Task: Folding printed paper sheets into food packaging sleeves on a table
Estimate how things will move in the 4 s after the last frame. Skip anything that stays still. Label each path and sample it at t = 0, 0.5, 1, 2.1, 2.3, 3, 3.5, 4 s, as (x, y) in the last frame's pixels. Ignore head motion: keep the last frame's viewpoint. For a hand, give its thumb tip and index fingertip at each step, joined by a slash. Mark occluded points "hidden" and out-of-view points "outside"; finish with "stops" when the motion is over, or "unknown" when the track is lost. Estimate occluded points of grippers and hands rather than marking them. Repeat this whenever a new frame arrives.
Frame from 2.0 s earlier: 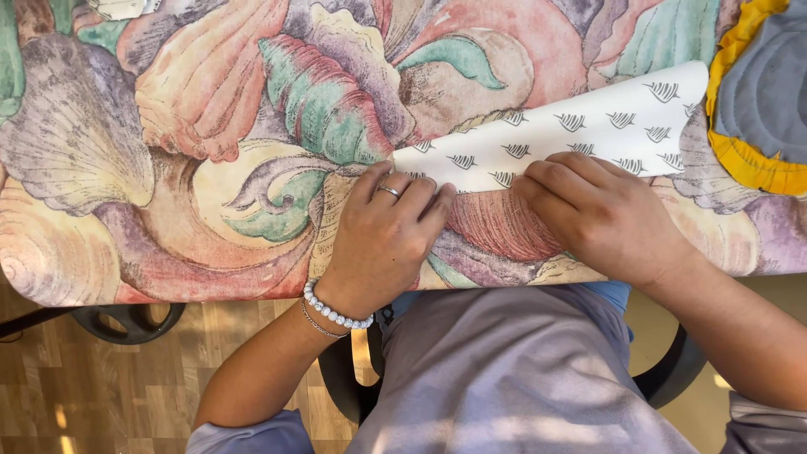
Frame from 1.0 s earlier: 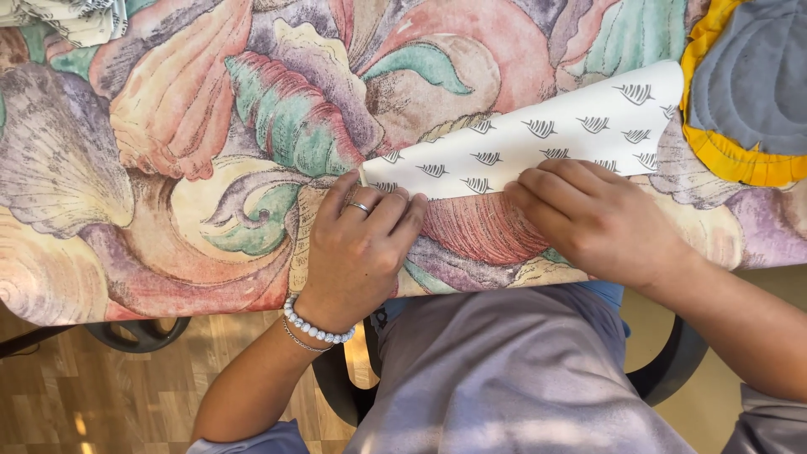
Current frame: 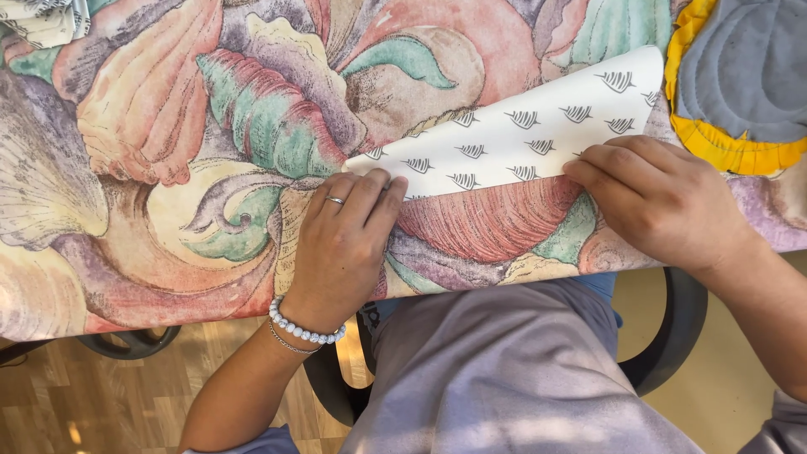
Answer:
left hand: (383, 206)/(398, 179) (390, 217)/(400, 188) (382, 210)/(397, 184) (380, 208)/(399, 194) (388, 210)/(399, 191) (391, 209)/(458, 174) (400, 199)/(448, 184) (406, 194)/(442, 174)
right hand: (594, 170)/(572, 163) (501, 193)/(490, 180) (582, 176)/(567, 166) (541, 181)/(537, 167) (460, 172)/(433, 140) (637, 73)/(636, 42) (601, 170)/(578, 162) (595, 176)/(588, 164)

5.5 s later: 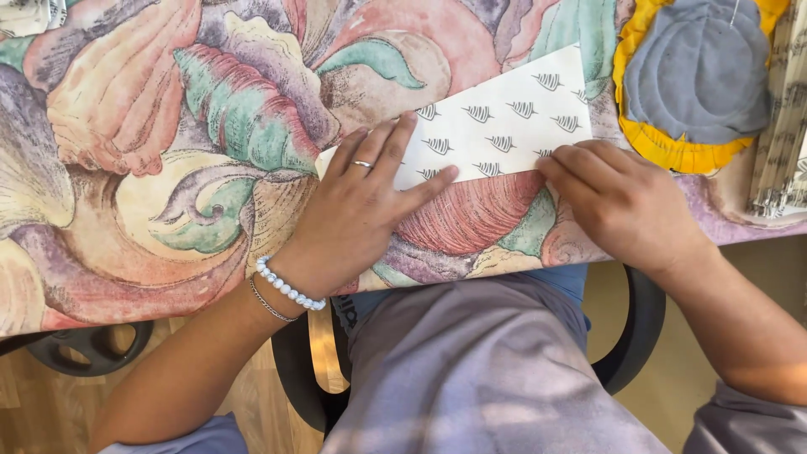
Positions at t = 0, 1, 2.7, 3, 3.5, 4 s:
left hand: (379, 200)/(452, 168) (394, 196)/(430, 154) outside outside outside outside
right hand: (565, 172)/(543, 161) (457, 158)/(453, 102) outside outside outside outside

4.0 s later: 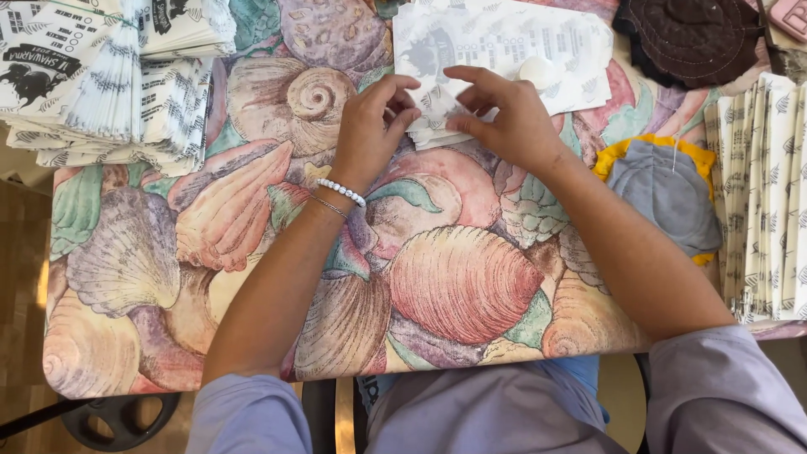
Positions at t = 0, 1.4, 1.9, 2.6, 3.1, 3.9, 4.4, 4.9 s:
leaf-printed white paper sheet with logo: (502, 53) (505, 58) (486, 64) (422, 101) (435, 103) (442, 114) (446, 114) (455, 119)
left hand: (420, 111)/(418, 90) (418, 103)/(399, 74) (376, 59)/(349, 67) (334, 110)/(338, 94) (358, 155)/(361, 129) (351, 153)/(344, 129) (367, 155)/(363, 139) (371, 158)/(371, 148)
right hand: (446, 125)/(446, 72) (456, 106)/(454, 70) (435, 130)/(435, 108) (524, 82)/(537, 18) (512, 125)/(509, 99) (521, 128)/(532, 91) (509, 136)/(515, 109) (520, 100)/(554, 77)

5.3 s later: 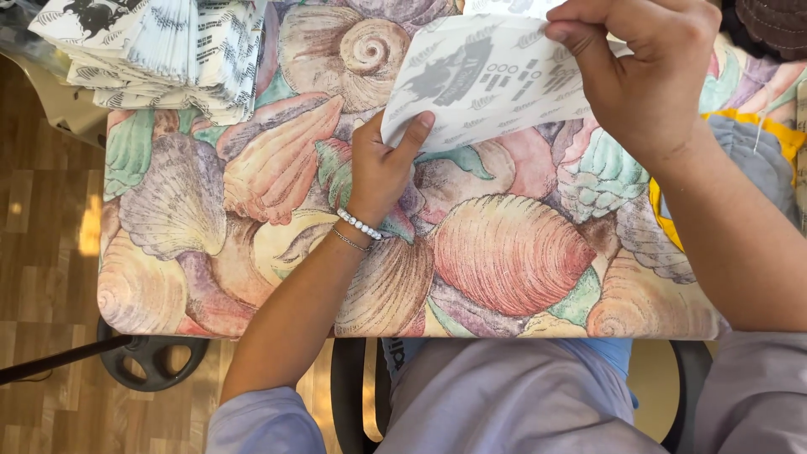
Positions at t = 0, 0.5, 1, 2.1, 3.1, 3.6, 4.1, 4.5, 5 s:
leaf-printed white paper sheet with logo: (504, 78) (515, 248) (510, 224) (503, 237) (498, 235) (502, 247) (504, 240) stops
left hand: (428, 119)/(429, 110) (407, 195)/(387, 157) (417, 179)/(410, 180) (406, 184)/(408, 182) (405, 189)/(412, 187) (429, 227)/(439, 190) (438, 224)/(439, 179) (439, 227)/(438, 179) (433, 230)/(449, 180)
right hand: (551, 9)/(555, 22) (496, 174)/(496, 173) (476, 175)/(485, 176) (491, 183)/(477, 179) (485, 193)/(452, 184) (515, 178)/(493, 180) (576, 166)/(543, 165) (582, 170)/(540, 163) (585, 183)/(528, 170)

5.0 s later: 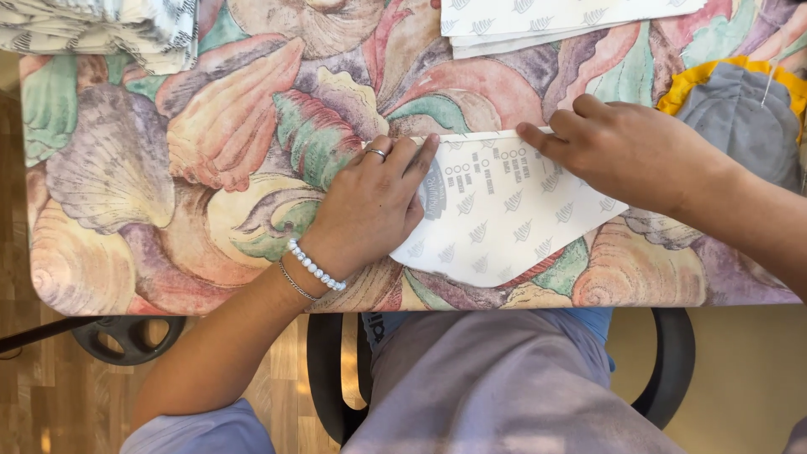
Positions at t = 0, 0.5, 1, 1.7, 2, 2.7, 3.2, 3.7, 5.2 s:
leaf-printed white paper sheet with logo: (494, 202) (494, 203) (492, 206) (495, 203) (497, 204) (488, 210) (483, 216) (492, 208) (508, 202)
left hand: (416, 196)/(433, 138) (432, 192)/(441, 136) (449, 189)/(464, 131) (453, 192)/(462, 129) (456, 191)/(462, 128) (448, 183)/(450, 131) (455, 186)/(458, 134) (433, 190)/(430, 138) (476, 162)/(453, 144)
right hand: (585, 140)/(522, 126) (579, 142)/(504, 129) (575, 141)/(499, 129) (592, 130)/(583, 133) (626, 131)/(600, 130) (553, 149)/(534, 131) (501, 150)/(473, 133) (581, 145)/(558, 132) (603, 134)/(585, 120)

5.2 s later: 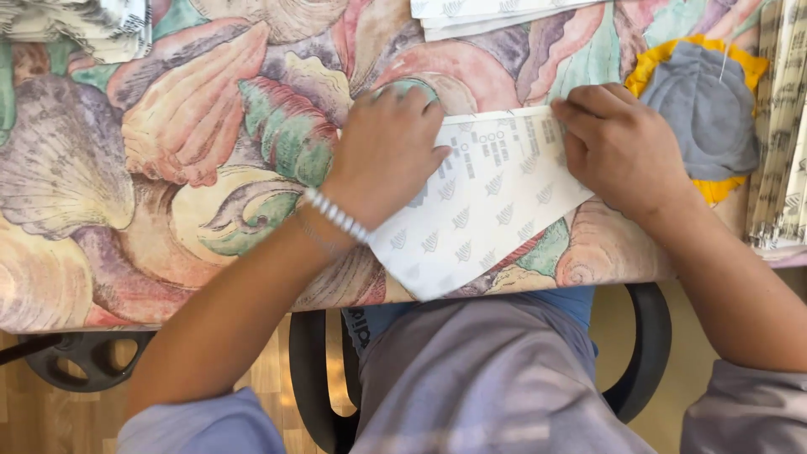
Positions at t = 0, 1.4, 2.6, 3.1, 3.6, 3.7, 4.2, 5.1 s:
leaf-printed white paper sheet with logo: (485, 192) (521, 150) (522, 163) (550, 174) (551, 177) (541, 175) (537, 177) (535, 178)
left hand: (452, 153)/(429, 134) (324, 265)/(371, 140) (388, 163)/(402, 154) (419, 241)/(428, 226) (419, 237)/(424, 223) (418, 236)/(425, 223) (410, 237)/(418, 228) (408, 232)/(412, 233)
right hand: (574, 120)/(556, 108) (602, 94)/(592, 67) (493, 245)/(477, 234) (493, 244)/(479, 235) (468, 234)/(463, 230) (471, 228)/(464, 226) (506, 230)/(490, 219) (589, 216)/(570, 205)

